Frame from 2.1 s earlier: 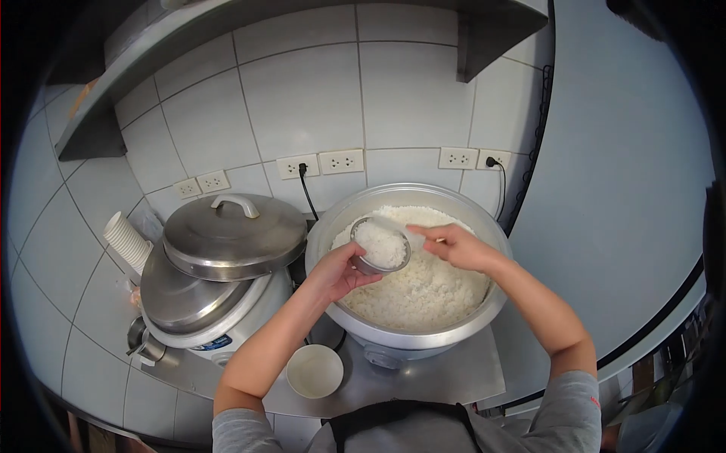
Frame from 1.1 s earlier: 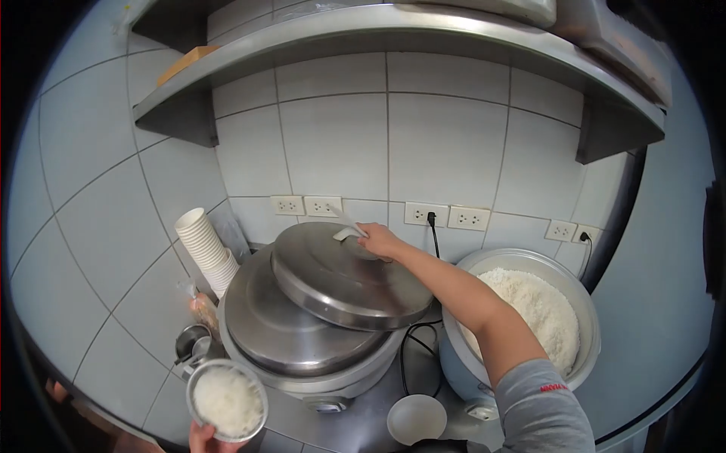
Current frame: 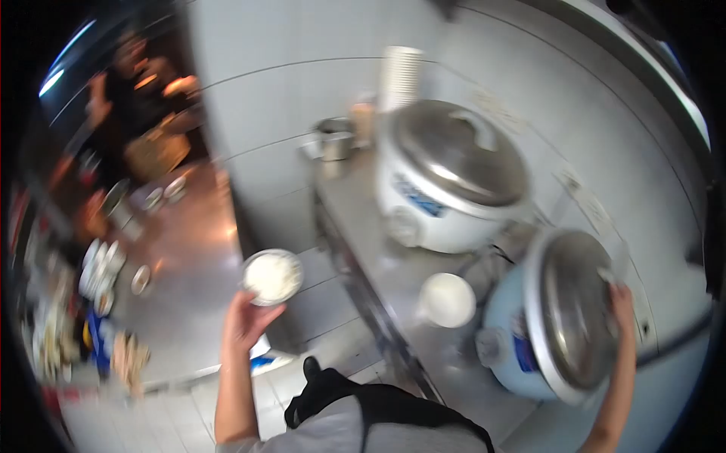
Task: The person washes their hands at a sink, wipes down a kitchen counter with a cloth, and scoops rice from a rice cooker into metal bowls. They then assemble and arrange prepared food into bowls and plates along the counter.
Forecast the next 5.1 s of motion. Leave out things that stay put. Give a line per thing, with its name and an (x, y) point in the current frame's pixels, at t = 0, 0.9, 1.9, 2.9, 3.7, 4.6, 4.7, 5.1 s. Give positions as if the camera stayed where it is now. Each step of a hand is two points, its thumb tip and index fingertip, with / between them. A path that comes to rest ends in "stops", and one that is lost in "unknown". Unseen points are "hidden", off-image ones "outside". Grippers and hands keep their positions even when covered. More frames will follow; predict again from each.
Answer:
small metal rice bowl: (272, 277) (217, 311) (221, 305) (345, 307) (442, 306) (417, 308) (393, 294) (313, 190)
white plastic rice paddle: (618, 267) (208, 314) (211, 301) (379, 300) (459, 276) (465, 304) (435, 278) (340, 169)
left hand: (251, 293)/(263, 282) (212, 338)/(181, 300) (221, 323)/(187, 306) (334, 330)/(342, 269) (416, 301)/(429, 285) (413, 272)/(415, 270) (390, 261)/(394, 253) (298, 170)/(303, 168)
right hand: (615, 286)/(617, 286) (211, 323)/(209, 313) (212, 308)/(215, 303) (360, 308)/(350, 309) (461, 300)/(467, 300) (433, 315)/(435, 316) (412, 292)/(412, 300) (337, 183)/(348, 177)

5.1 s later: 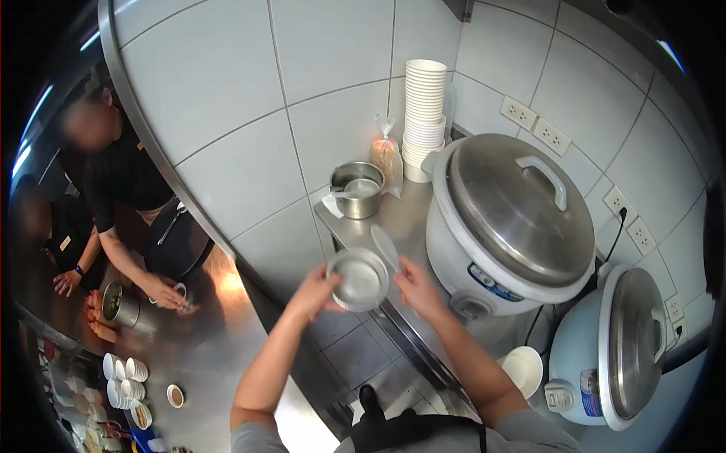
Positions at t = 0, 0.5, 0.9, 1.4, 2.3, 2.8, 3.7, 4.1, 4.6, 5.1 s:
small metal rice bowl: (357, 280) (359, 176) (356, 179) (356, 179) hidden hidden hidden hidden hidden hidden
white plastic rice paddle: (387, 250) (368, 177) (348, 200) (348, 200) hidden hidden hidden hidden hidden hidden
white paper bowl: (521, 371) (521, 371) (521, 371) (518, 371) outside hidden hidden hidden hidden hidden
left hand: (341, 276)/(344, 265) (359, 176)/(343, 161) (409, 293)/(406, 281) (501, 382)/(498, 379) outside unknown
right hand: (392, 277)/(399, 259) (359, 196)/(368, 179) (407, 398)/(399, 389) (511, 410)/(509, 401) outside outside unknown

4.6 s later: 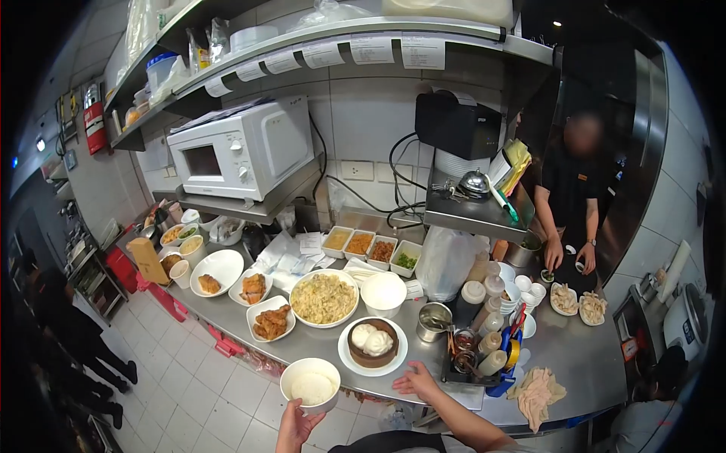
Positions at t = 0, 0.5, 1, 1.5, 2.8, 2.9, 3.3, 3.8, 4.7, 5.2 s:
white paper bowl: (310, 385) (313, 353) (317, 351) (328, 356) stops
plate with bamboo steamer of buns: (372, 344) (372, 344) (374, 345) (402, 360) (400, 358) (398, 356) (393, 348) stops
left hand: (300, 401)/(304, 395) (299, 365)/(303, 362) (299, 360)/(310, 363) (310, 369)/(315, 370) (316, 372)/(316, 372) (314, 371)/(316, 372) (306, 366)/(306, 372) (305, 355)/(302, 354) (188, 361)/(182, 351) (195, 360)/(194, 353)
right hand: (405, 372)/(407, 366) (407, 371)/(410, 365) (395, 366)/(403, 359) (422, 382)/(429, 375) (422, 380)/(426, 376) (418, 379)/(422, 376) (410, 380)/(405, 392) (356, 396)/(357, 398) (293, 377)/(291, 379) (235, 278)/(237, 278)

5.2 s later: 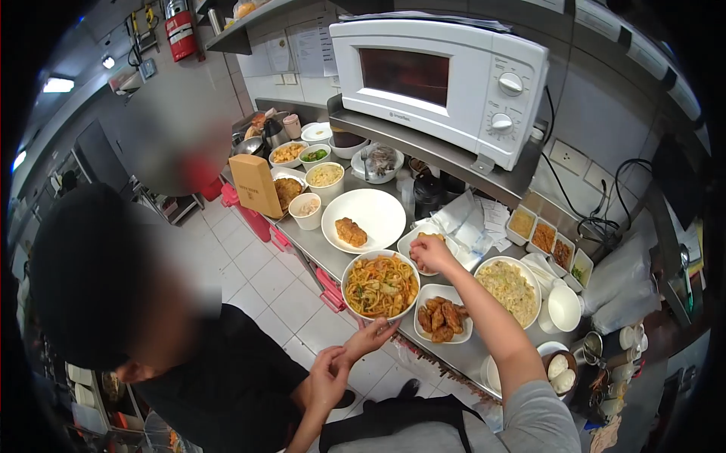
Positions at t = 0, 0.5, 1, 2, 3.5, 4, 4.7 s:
piece of fried chicken: (351, 232) (342, 227) (352, 228) (507, 353) (500, 359) (500, 359) hidden
large white oval plate: (363, 221) (363, 221) (363, 221) (363, 221) (311, 267) (190, 292) (174, 182)
left hand: (344, 363)/(342, 353) (312, 292)/(311, 282) (302, 272)/(304, 261) (404, 301)/(412, 290) (271, 298)/(279, 292) (178, 314)/(179, 310) (164, 194)/(170, 194)
right hand: (412, 248)/(410, 247) (339, 236)/(341, 208) (342, 220)/(347, 214) (500, 356)/(517, 346) (287, 274)/(289, 248) (220, 272)/(211, 254) (220, 225)/(225, 220)

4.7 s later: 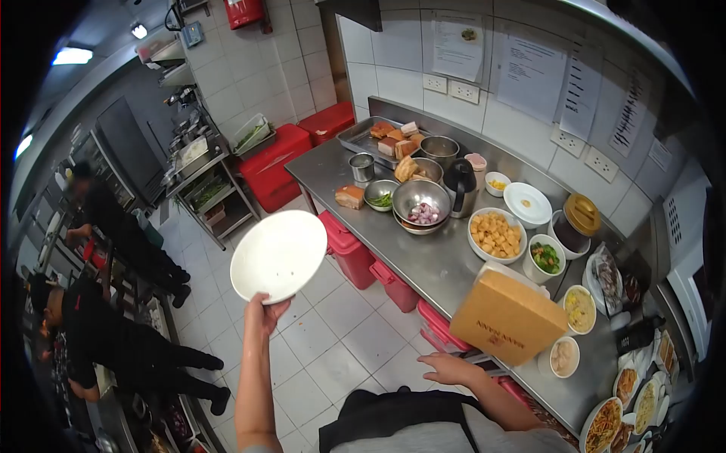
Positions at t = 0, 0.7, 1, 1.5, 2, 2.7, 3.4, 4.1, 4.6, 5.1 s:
large white oval plate: (279, 257) (314, 166) (320, 161) stops
chunk of pork belly: (349, 197) (349, 197) (349, 197) (349, 197) (354, 200) (349, 145) (366, 130) (366, 130) (366, 130) hidden
steel bowl of chopped red onion: (421, 203) (421, 203) (421, 203) (421, 203) (421, 203) (421, 203) (421, 204) (438, 242) (435, 235) (419, 202)
steel bowl of carrot strips: (420, 226) (420, 226) (420, 226) (420, 226) (420, 226) (420, 226) (409, 234) (423, 254) (427, 252) (416, 227)
steel bowl of cooked pork: (417, 172) (417, 172) (417, 172) (417, 172) (417, 172) (417, 172) (417, 172) (421, 176) (416, 155) (367, 133)
left hand: (267, 294)/(273, 285) (306, 178)/(311, 180) (298, 178)/(296, 181) (369, 232)/(364, 227) (345, 203)/(351, 176) (343, 139)/(341, 123) (366, 195)/(370, 191) (403, 176)/(407, 168) (388, 148)/(399, 146) (352, 132)/(356, 123)
right hand: (425, 377)/(421, 359) (387, 346)/(398, 342) (392, 361)/(407, 357) (412, 375)/(422, 364) (394, 309)/(403, 302) (385, 280)/(396, 277) (422, 218)/(434, 225) (437, 262)/(453, 259) (431, 256)/(446, 254) (422, 218)/(438, 221)

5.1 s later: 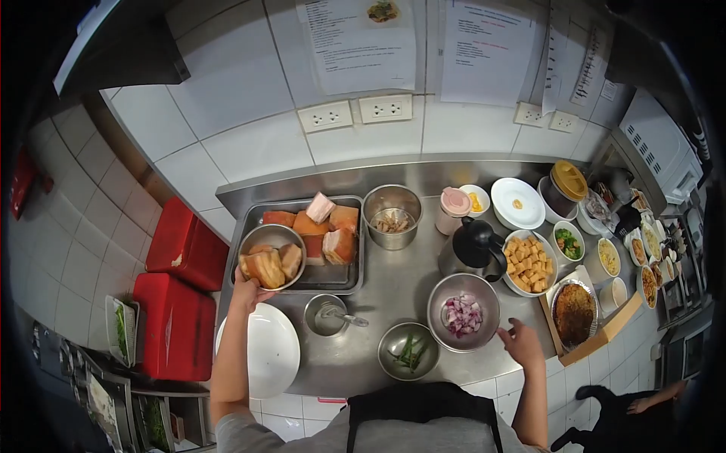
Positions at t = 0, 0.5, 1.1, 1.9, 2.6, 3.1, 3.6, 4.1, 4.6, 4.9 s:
small steel bowl of green chilies: (408, 351) (408, 351) (408, 351) (408, 351) (408, 351) (405, 347) (399, 302) (414, 291) stops
steel bowl of chopped red onion: (463, 311) (463, 311) (463, 311) (463, 311) (463, 311) (465, 312) (515, 288) (467, 316) (476, 317) (460, 338)
steel bowl of carrot strips: (461, 327) (436, 320) (436, 320) (436, 320) (436, 320) (436, 320) (436, 320) (450, 331) (464, 342) (450, 367)
small steel pot: (391, 215) (395, 217) (330, 213) stops
pink lidded tumbler: (451, 211) (451, 211) (451, 211) (456, 209) (386, 194) stops
black and steel thermos jug: (471, 250) (471, 250) (471, 250) (472, 250) (420, 198) stops
white bowl of fried tofu cubes: (528, 263) (528, 263) (528, 263) (528, 263) (528, 263) (528, 263) (528, 263) (528, 263) (527, 267) (515, 293)
left hand: (259, 279)/(248, 257) (228, 276)/(220, 265) (238, 287)/(233, 275) (467, 219)/(469, 190) (393, 206)/(389, 172) (399, 312)/(406, 301) (380, 284)/(389, 276) (432, 314)/(435, 305) (451, 333)/(438, 303) (436, 357)/(424, 322)
right hand: (502, 333)/(510, 318) (400, 240)/(402, 231) (323, 241)/(324, 223) (484, 264)/(489, 265) (425, 205)/(432, 206) (468, 283)/(470, 271) (538, 273)/(539, 267) (505, 308)/(504, 309) (524, 292)/(520, 287) (522, 319)/(511, 314)

